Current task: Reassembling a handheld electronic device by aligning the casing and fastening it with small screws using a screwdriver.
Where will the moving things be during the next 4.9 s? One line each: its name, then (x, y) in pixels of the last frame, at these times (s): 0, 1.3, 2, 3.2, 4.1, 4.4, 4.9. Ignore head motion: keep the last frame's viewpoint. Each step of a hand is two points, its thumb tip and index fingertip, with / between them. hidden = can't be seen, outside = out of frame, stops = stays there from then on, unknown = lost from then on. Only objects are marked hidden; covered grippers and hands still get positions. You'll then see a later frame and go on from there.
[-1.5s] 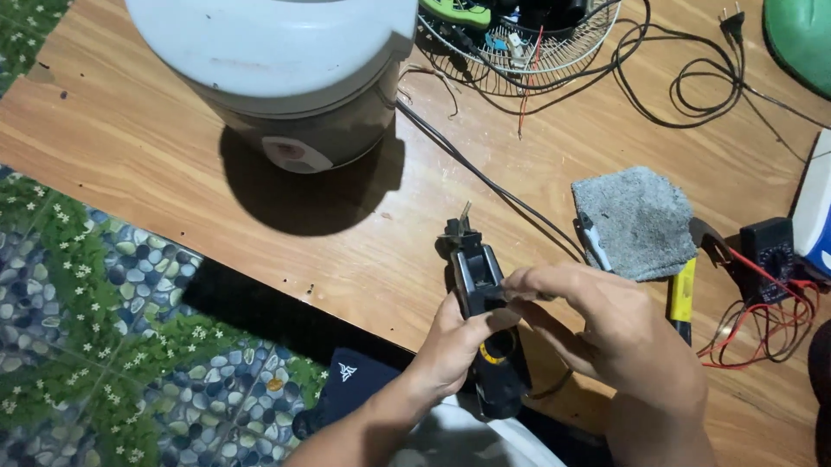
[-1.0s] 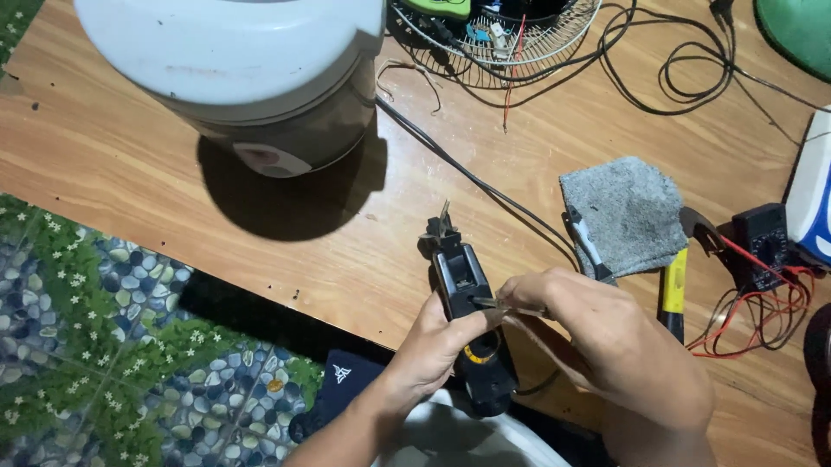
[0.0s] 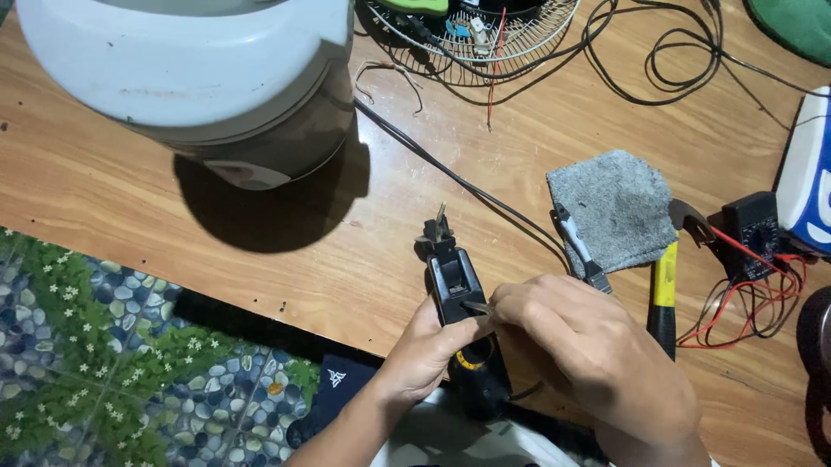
left hand: (492, 317)/(484, 305) (491, 317)/(483, 304) (491, 316)/(484, 298) (482, 319)/(479, 296) (487, 317)/(483, 294) (488, 319)/(484, 288) (486, 322)/(479, 301)
right hand: (509, 330)/(498, 320) (511, 322)/(501, 317) (497, 325)/(533, 327) (505, 323)/(511, 326) (530, 311)/(514, 322) (524, 317)/(503, 325) (507, 326)/(500, 333)

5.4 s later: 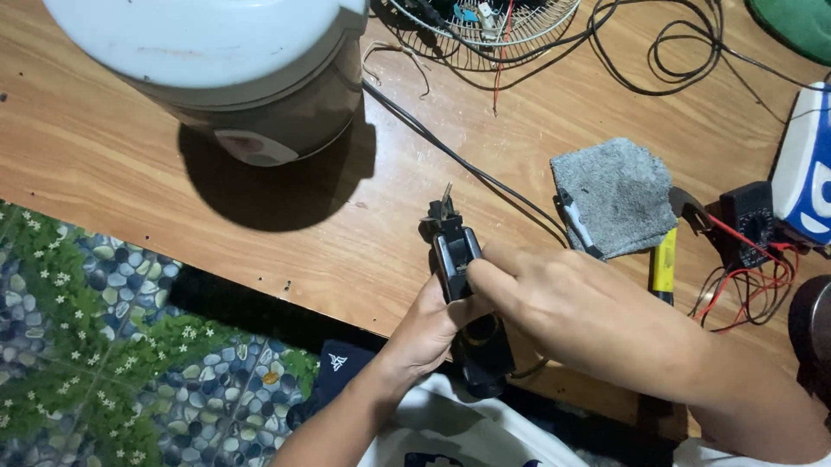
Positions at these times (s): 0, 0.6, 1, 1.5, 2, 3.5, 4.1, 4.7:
clear-handled screwdriver: hidden hidden hidden hidden (477, 284) hidden (508, 307) (501, 299)
right hand: (531, 296)/(506, 303) (522, 301)/(508, 305) (535, 299)/(520, 308) (528, 301)/(515, 304) (529, 306)/(515, 309) (500, 306)/(482, 309) (499, 317)/(480, 305) (492, 309)/(475, 283)

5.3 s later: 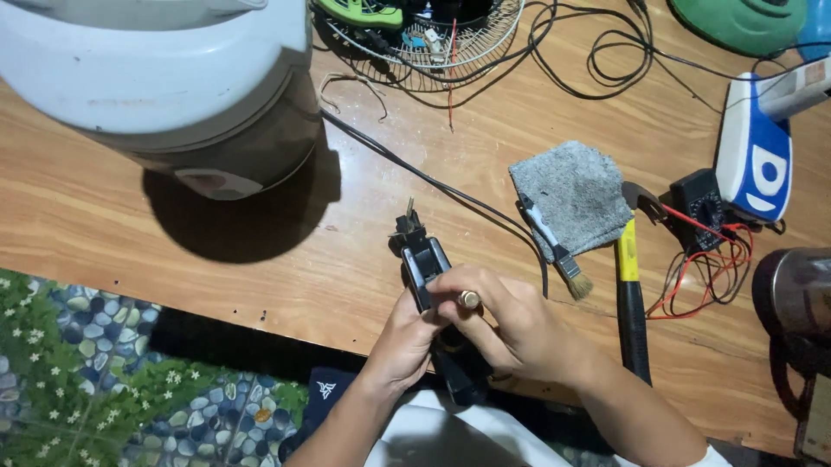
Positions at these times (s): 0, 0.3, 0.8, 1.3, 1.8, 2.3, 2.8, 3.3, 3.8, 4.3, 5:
black electronic device with yellow dial: (439, 310) (441, 310) (441, 306) (431, 274) (431, 277) (431, 274) (431, 264) (432, 246) (431, 251) (424, 257) (424, 255)
clear-handled screwdriver: (460, 298) (462, 303) (524, 306) (637, 283) (588, 233) (579, 214) (567, 206) (564, 209) (566, 208) (564, 214) (559, 227)
small screw: hidden hidden hidden hidden hidden hidden hidden hidden hidden (553, 201) (518, 256)
left hand: (451, 307)/(460, 279) (450, 301)/(456, 277) (466, 294)/(480, 288) (449, 258)/(436, 254) (450, 262)/(438, 258) (448, 253)/(437, 254) (432, 227)/(430, 236) (431, 208)/(431, 217) (427, 212)/(428, 226) (417, 218)/(419, 235) (419, 218)/(423, 233)
right hand: (453, 311)/(437, 287) (454, 310)/(445, 295) (503, 307)/(500, 292) (623, 274)/(619, 295) (570, 234)/(587, 222) (561, 200)/(562, 189) (545, 194)/(545, 189) (542, 199)/(535, 191) (543, 192)/(542, 186) (550, 204)/(554, 192) (510, 281)/(500, 270)

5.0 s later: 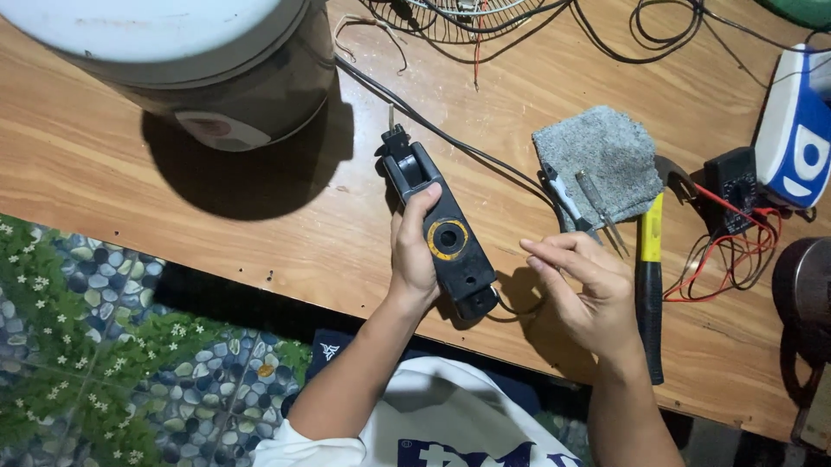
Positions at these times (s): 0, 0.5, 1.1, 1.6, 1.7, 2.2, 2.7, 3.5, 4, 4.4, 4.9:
clear-handled screwdriver: (597, 206) (597, 206) (597, 206) (597, 206) (597, 206) (597, 206) (594, 193) (594, 195) (638, 224) (551, 276) (533, 273)
small screw: (542, 231) (509, 277) (474, 285) (474, 284) (474, 283) (473, 282) (475, 283) (474, 281) (474, 279) (476, 283) hidden
right hand: (531, 258)/(522, 245) (513, 280)/(514, 275) (479, 288)/(479, 284) (477, 291)/(475, 283) (479, 293)/(474, 281) (576, 236)/(594, 207) (573, 229)/(580, 213) (596, 212)/(603, 199) (614, 234)/(701, 177) (539, 301)/(574, 262) (532, 298)/(563, 264)

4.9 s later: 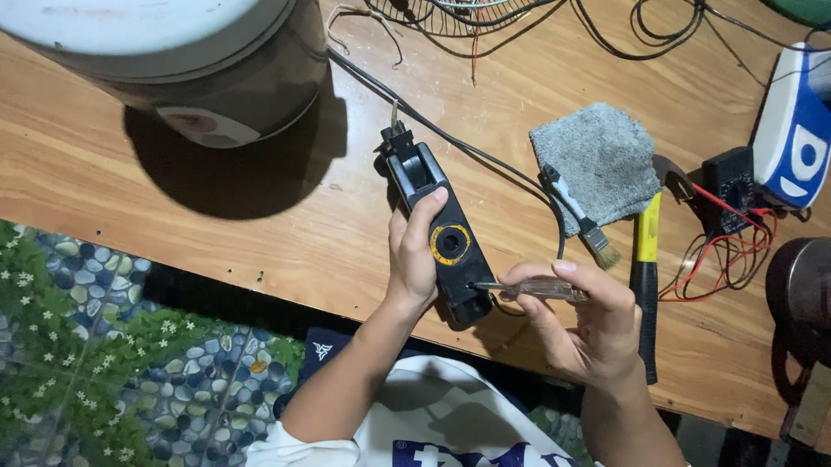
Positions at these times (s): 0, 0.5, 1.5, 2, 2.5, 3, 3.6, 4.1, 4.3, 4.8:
clear-handled screwdriver: (535, 289) (531, 287) (530, 295) (532, 291) (537, 295) (530, 304) (521, 313) (527, 342) (541, 337) (508, 322)
right hand: (529, 304)/(562, 270) (525, 305)/(555, 269) (501, 306)/(546, 276) (500, 302)/(542, 271) (502, 309)/(526, 286) (502, 308)/(560, 322) (492, 318)/(511, 305) (506, 348)/(486, 325) (505, 331)/(500, 312) (521, 327)/(502, 307)

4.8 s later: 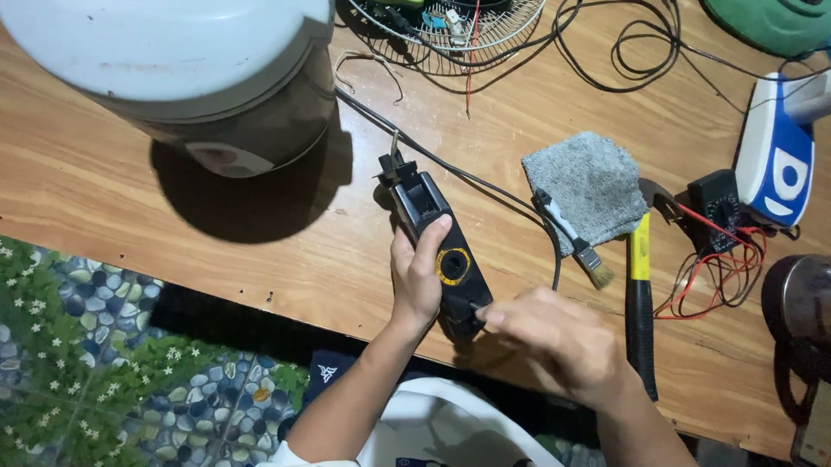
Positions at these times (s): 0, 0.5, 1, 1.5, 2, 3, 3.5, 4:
clear-handled screwdriver: (484, 313) (480, 314) (479, 311) (479, 307) (480, 314) (505, 322) (495, 315) (495, 317)
right hand: (512, 337)/(494, 317) (488, 355)/(487, 310) (499, 342)/(488, 305) (502, 332)/(495, 303) (478, 347)/(490, 313) (497, 332)/(511, 310) (497, 319)/(501, 298) (511, 331)/(496, 313)

